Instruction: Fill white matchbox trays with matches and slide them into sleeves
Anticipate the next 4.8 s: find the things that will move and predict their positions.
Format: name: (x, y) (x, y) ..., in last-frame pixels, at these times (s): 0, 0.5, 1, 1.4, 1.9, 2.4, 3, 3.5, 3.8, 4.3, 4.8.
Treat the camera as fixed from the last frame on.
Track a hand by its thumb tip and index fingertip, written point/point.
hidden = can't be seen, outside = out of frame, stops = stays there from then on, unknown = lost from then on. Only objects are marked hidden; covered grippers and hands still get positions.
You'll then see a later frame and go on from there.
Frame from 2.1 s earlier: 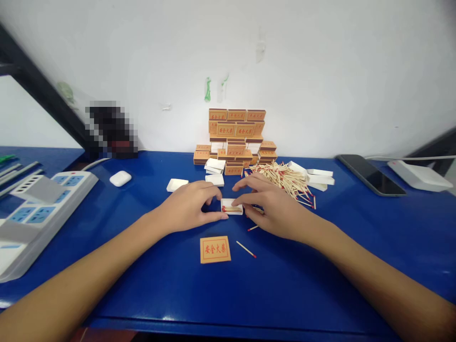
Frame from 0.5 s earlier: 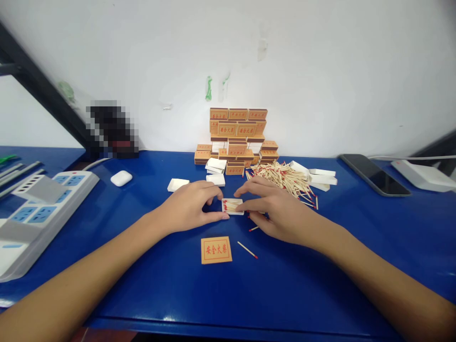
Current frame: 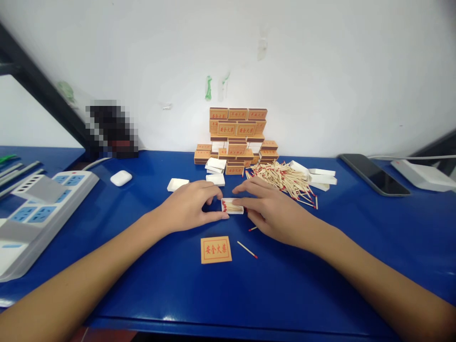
right hand: (249, 206)/(231, 209) (247, 203)/(227, 206) (251, 205)/(237, 214) (243, 205)/(225, 208) (248, 205)/(230, 213) (251, 206)/(231, 213) (255, 200)/(242, 204) (254, 208)/(260, 213) (256, 207)/(265, 212) (257, 207)/(266, 213) (253, 203)/(263, 209)

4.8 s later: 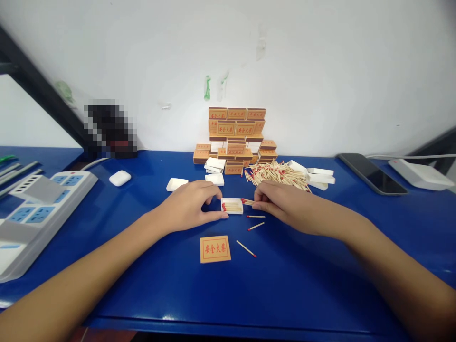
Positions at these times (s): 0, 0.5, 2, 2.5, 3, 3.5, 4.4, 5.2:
small bunch of matches: (250, 202) (232, 210) hidden hidden hidden hidden hidden hidden
right hand: (252, 202)/(261, 208) (238, 209)/(244, 213) (250, 210)/(247, 220) (250, 210)/(242, 216) (248, 208)/(246, 218) (242, 207)/(241, 212) (239, 205)/(238, 208) (261, 215)/(262, 217)

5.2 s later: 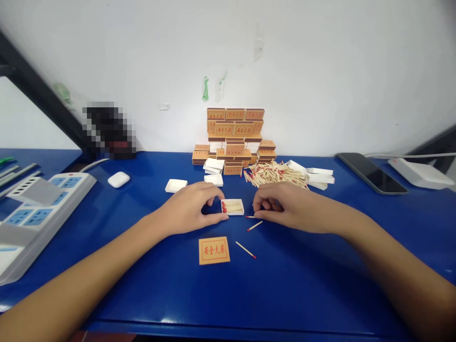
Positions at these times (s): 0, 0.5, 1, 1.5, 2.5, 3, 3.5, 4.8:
red-tipped match: (254, 217) (251, 217) (251, 226) (242, 210) hidden hidden hidden hidden
red-tipped match: (254, 226) (254, 226) (254, 228) (244, 211) hidden hidden hidden hidden
right hand: (259, 216)/(261, 217) (258, 214)/(261, 220) (254, 229)/(259, 229) (249, 208)/(253, 214) (238, 208)/(243, 210) (243, 247)/(251, 251) (243, 210)/(236, 213) (253, 174)/(255, 179)

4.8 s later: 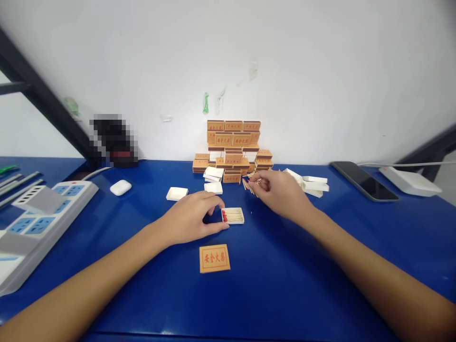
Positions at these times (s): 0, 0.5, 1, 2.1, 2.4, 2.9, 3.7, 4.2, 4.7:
red-tipped match: hidden hidden (246, 194) (237, 209) (237, 209) (237, 209) (241, 208) stops
red-tipped match: hidden hidden hidden (239, 188) (240, 191) (239, 203) (239, 203) (242, 210) (244, 208)
left hand: (228, 225)/(223, 213) (228, 226)/(222, 214) (229, 226)/(223, 214) (223, 225)/(219, 214) (224, 225)/(220, 213) (224, 226)/(219, 213) (218, 227)/(213, 216) stops
right hand: (252, 183)/(254, 187) (245, 185)/(247, 189) (245, 192)/(247, 195) (243, 182)/(240, 186) (244, 189)/(241, 193) (243, 179)/(240, 181) (243, 209)/(246, 208) (248, 211)/(253, 214) (248, 209)/(255, 215)

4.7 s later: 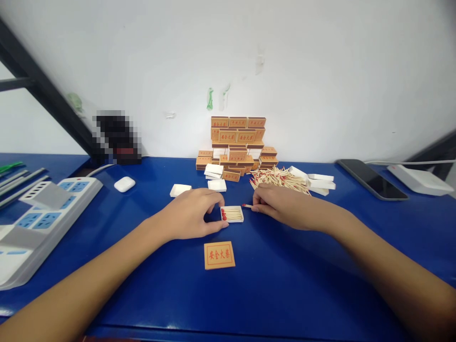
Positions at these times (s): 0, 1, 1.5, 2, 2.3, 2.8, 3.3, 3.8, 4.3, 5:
bunch of red-tipped matches: hidden hidden hidden (254, 184) (254, 186) (252, 189) (254, 193) (252, 193) (252, 195) (256, 196)
right hand: (254, 206)/(261, 212) (243, 210)/(244, 214) (257, 184)/(263, 192) (254, 186)/(267, 192) (253, 188)/(268, 194) (259, 192)/(267, 198) (257, 199)/(268, 199) (257, 198)/(263, 200) (257, 193)/(262, 198) (268, 199)/(276, 203)

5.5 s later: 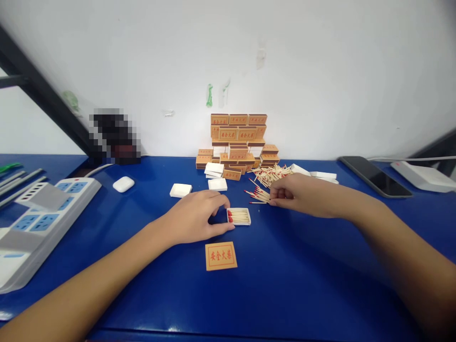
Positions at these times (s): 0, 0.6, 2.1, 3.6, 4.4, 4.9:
right hand: (273, 202)/(282, 207) (269, 201)/(279, 204) (274, 204)/(279, 209) (267, 201)/(278, 204) (260, 203)/(271, 203) (262, 202)/(269, 206)

